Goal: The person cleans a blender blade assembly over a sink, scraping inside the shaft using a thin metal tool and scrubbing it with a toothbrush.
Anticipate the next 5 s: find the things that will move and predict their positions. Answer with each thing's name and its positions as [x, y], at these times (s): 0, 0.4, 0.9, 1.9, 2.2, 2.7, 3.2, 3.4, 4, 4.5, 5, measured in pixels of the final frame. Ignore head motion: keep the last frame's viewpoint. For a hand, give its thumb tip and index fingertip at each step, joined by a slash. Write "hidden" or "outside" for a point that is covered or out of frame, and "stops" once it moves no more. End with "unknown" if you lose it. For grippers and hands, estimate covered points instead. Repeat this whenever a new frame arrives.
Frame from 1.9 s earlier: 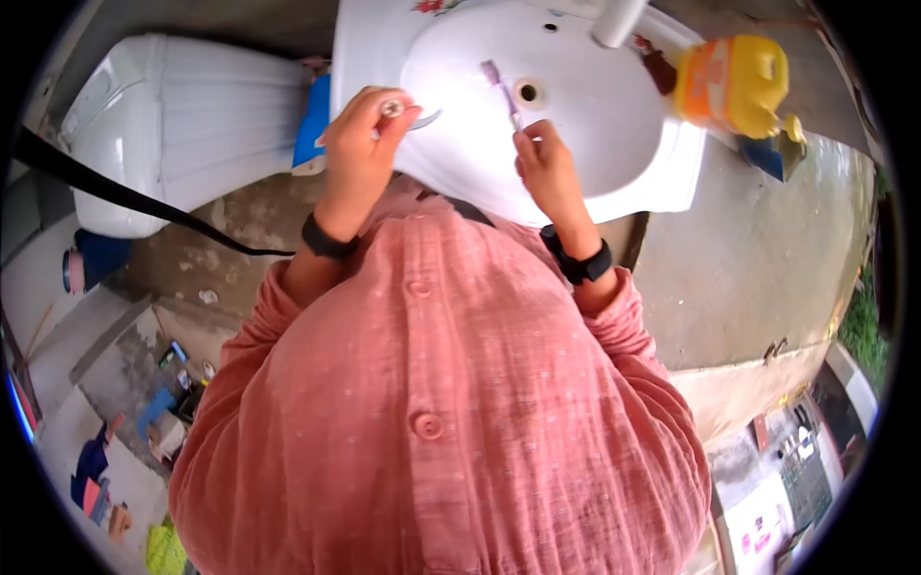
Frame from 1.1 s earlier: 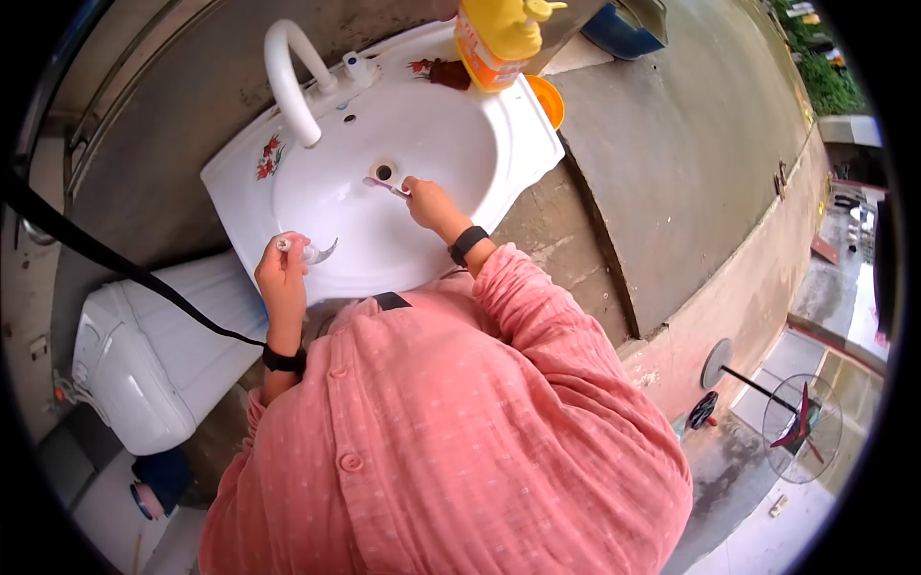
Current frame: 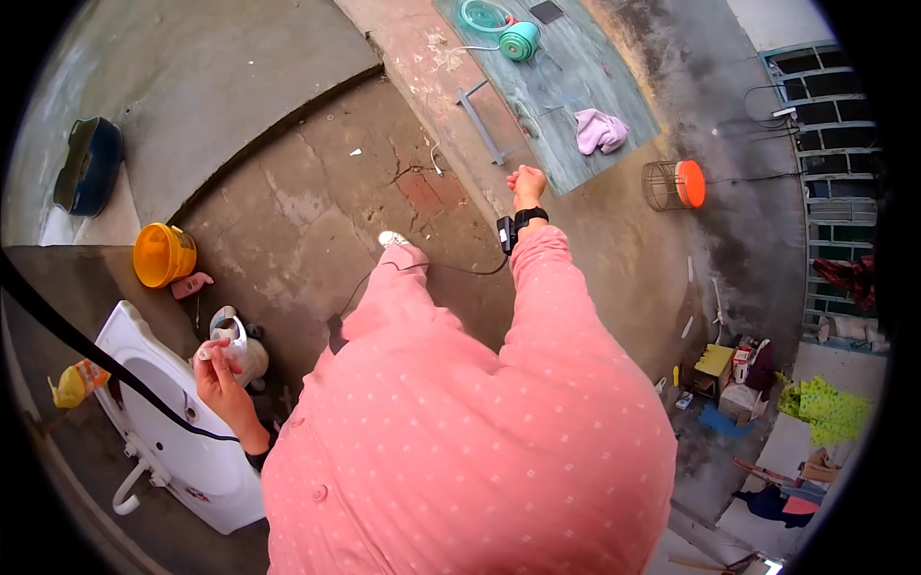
white blender blade assembly: [220, 349] [261, 233] [240, 241] [191, 504] [172, 506] [164, 503] [166, 498] [166, 500] [170, 503] stops
left hand: [211, 347]/[221, 344] [254, 227]/[260, 225] [250, 241]/[238, 231] [191, 498]/[184, 501] [174, 499]/[165, 503] [167, 497]/[158, 500] [171, 492]/[161, 494] [166, 493]/[160, 496] [176, 494]/[164, 497] [173, 496]/[164, 501] [175, 499]/[169, 503]
right hand: [527, 164]/[525, 166] [541, 123]/[546, 132] [551, 144]/[555, 150] [135, 503]/[139, 503] [151, 508]/[143, 512] [146, 497]/[140, 505] [121, 488]/[127, 489] [138, 499]/[133, 500] [143, 502]/[144, 498] [144, 503]/[143, 504] [125, 491]/[134, 492]

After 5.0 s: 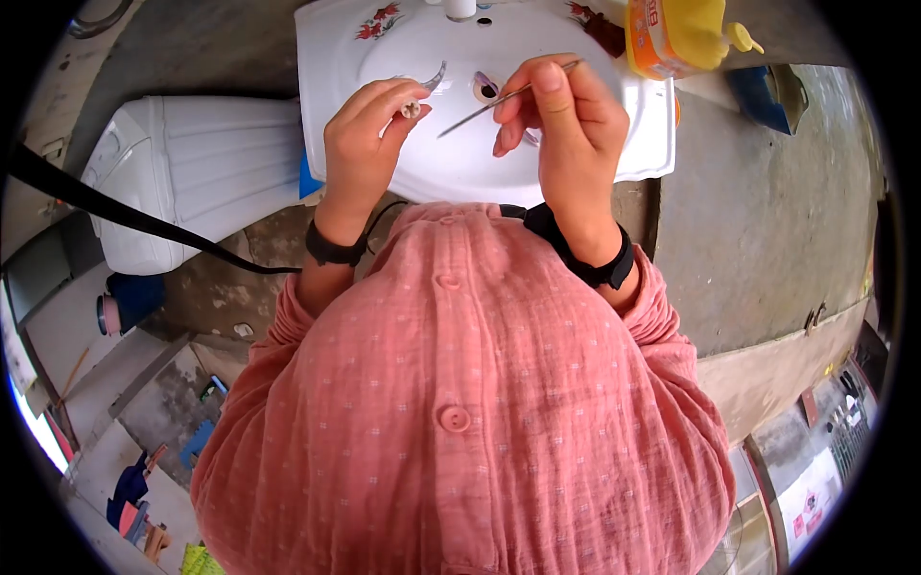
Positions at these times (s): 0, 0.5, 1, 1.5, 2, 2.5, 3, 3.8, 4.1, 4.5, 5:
white blender blade assembly: [412, 98] [412, 104] [412, 107] [410, 105] [415, 106] [408, 106] [416, 107] [412, 109] [395, 113] [404, 114] [410, 120]
thin metal pick: [509, 96] [479, 115] [455, 134] [489, 134] [457, 137] [505, 137] [462, 141] [500, 101] [520, 112] [465, 150] [481, 135]
left hand: [422, 108]/[422, 91] [426, 107]/[421, 91] [422, 112]/[423, 95] [419, 110]/[419, 91] [423, 111]/[424, 95] [416, 109]/[418, 93] [423, 115]/[424, 95] [426, 112]/[422, 95] [415, 112]/[407, 105] [425, 115]/[419, 98] [420, 124]/[431, 108]
right hand: [539, 67]/[515, 86] [476, 123]/[477, 114] [459, 137]/[454, 126] [497, 141]/[494, 129] [470, 143]/[462, 134] [510, 145]/[511, 133] [468, 146]/[462, 136] [517, 97]/[501, 97] [541, 111]/[520, 106] [464, 166]/[473, 152] [472, 134]/[478, 128]

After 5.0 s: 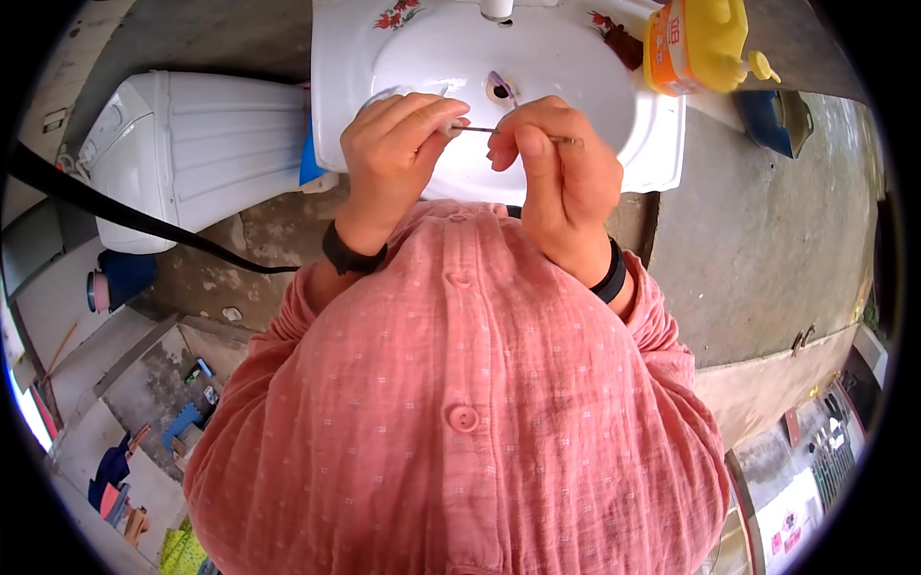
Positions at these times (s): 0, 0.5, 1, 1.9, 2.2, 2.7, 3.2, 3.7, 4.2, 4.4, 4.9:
white blender blade assembly: [435, 112] [414, 90] [417, 92] [442, 113] [435, 114] [430, 109] [429, 94] [429, 102] [434, 104] [412, 99] [353, 73]
thin metal pick: [514, 134] [483, 140] [498, 136] [478, 144] [503, 151] [504, 156] [502, 149] [519, 129] [603, 95] [570, 98] hidden
left hand: [444, 117]/[457, 102] [446, 119]/[460, 103] [443, 119]/[458, 101] [461, 117]/[456, 101] [448, 114]/[444, 99] [446, 111]/[441, 97] [448, 116]/[453, 96] [446, 115]/[451, 97] [382, 74]/[409, 75] [335, 70]/[374, 71] [328, 89]/[343, 87]
right hand: [505, 132]/[512, 127] [472, 148]/[481, 138] [485, 139]/[495, 133] [474, 168]/[483, 149] [487, 165]/[504, 148] [498, 175]/[503, 161] [493, 154]/[499, 144] [542, 119]/[524, 122] [627, 76]/[600, 86] [571, 89]/[569, 99] [533, 71]/[531, 74]

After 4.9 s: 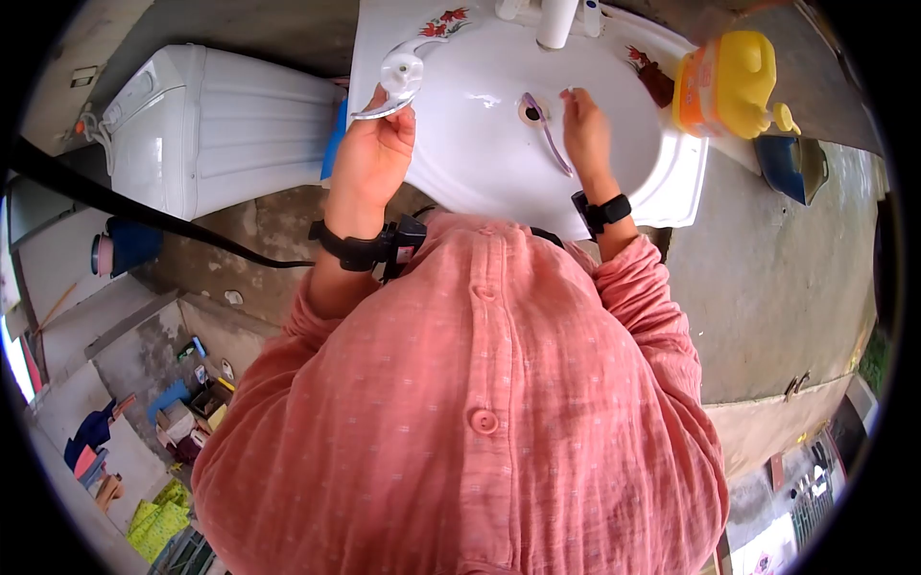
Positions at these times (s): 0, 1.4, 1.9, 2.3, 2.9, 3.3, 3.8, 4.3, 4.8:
white blender blade assembly: [400, 76] [520, 100] [523, 96] [522, 114] [532, 96] [529, 111] [522, 104] [527, 88] [555, 67]
white faucet handle: hidden [588, 9] [597, 13] [603, 15] [606, 17] [621, 29] stops
left hand: [373, 88]/[389, 88] [517, 105]/[524, 107] [528, 93]/[527, 114] [518, 111]/[530, 124] [538, 110]/[524, 112] [519, 118]/[509, 117] [517, 109]/[515, 95] [522, 103]/[520, 78] [555, 65]/[564, 89]
right hand: [569, 98]/[566, 100] [596, 22]/[598, 10] [603, 47]/[610, 19] [599, 54]/[613, 24] [602, 58]/[615, 29] [570, 115]/[565, 102] [534, 107]/[531, 105] [547, 90]/[546, 90] [578, 75]/[578, 68]

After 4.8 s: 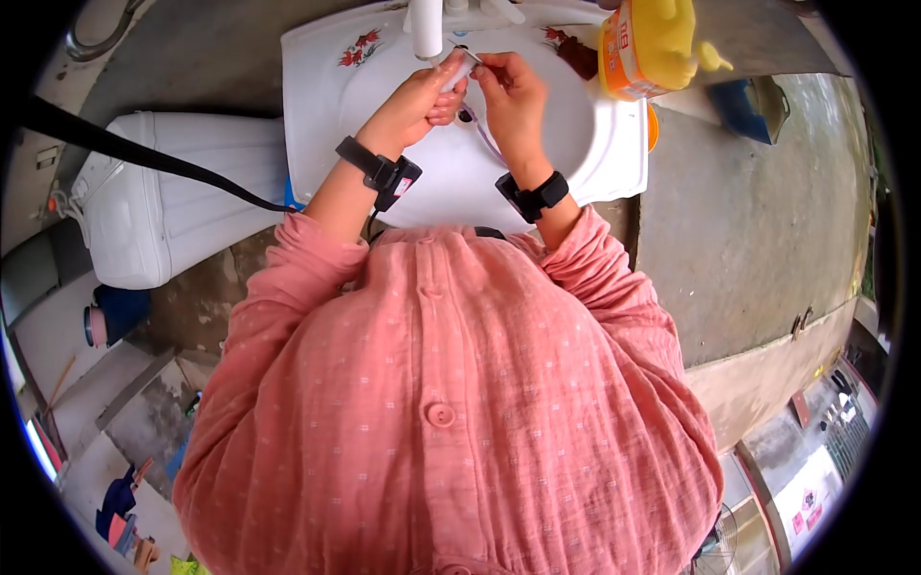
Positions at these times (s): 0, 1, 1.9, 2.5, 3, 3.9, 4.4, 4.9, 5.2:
white blender blade assembly: [460, 66] [445, 83] [438, 90] [448, 107] [444, 99] [447, 99] [441, 86] [396, 108] [371, 127]
purple toothbrush: [482, 132] [482, 132] [482, 132] [482, 132] [482, 132] [482, 132] [482, 132] [479, 127] [462, 122]
left hand: [459, 64]/[475, 85] [439, 94]/[451, 94] [429, 100]/[437, 83] [438, 114]/[447, 105] [435, 109]/[441, 101] [438, 105]/[446, 97] [432, 96]/[435, 89] [406, 121]/[403, 115] [384, 134]/[379, 125]
right hand: [483, 68]/[483, 62] [473, 88]/[457, 69] [442, 93]/[441, 74] [436, 96]/[454, 97] [441, 84]/[443, 85] [458, 78]/[451, 80] [453, 77]/[448, 84] [490, 146]/[492, 143] [482, 148]/[487, 138]

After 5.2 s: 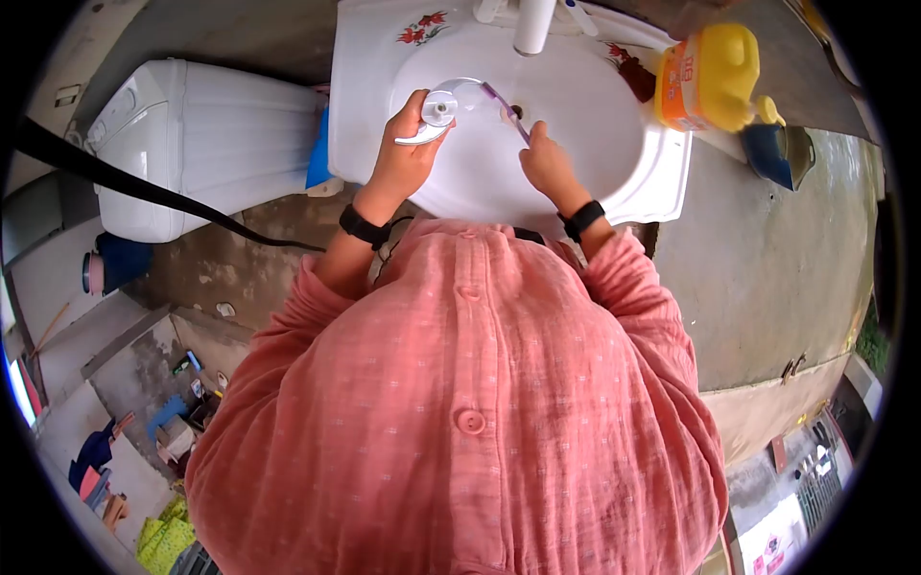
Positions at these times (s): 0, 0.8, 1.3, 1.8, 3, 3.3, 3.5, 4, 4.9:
white blender blade assembly: [437, 109] [439, 110] [431, 87] [436, 76] [448, 76] [464, 92] [422, 73] [421, 85] [446, 89]
purple toothbrush: [515, 121] [480, 156] [497, 144] [486, 134] [481, 126] [479, 118] [497, 133] [519, 123] [500, 125]
left hand: [450, 120]/[446, 110] [460, 119]/[453, 106] [450, 97]/[448, 90] [459, 84]/[452, 82] [459, 84]/[456, 76] [472, 103]/[471, 84] [439, 80]/[439, 72] [441, 84]/[438, 77] [463, 99]/[456, 96]
right hand: [530, 150]/[536, 141] [505, 176]/[518, 182] [511, 167]/[527, 175] [502, 159]/[518, 166] [498, 155]/[520, 166] [493, 156]/[515, 164] [503, 163]/[523, 171] [526, 161]/[535, 169] [513, 161]/[526, 170]

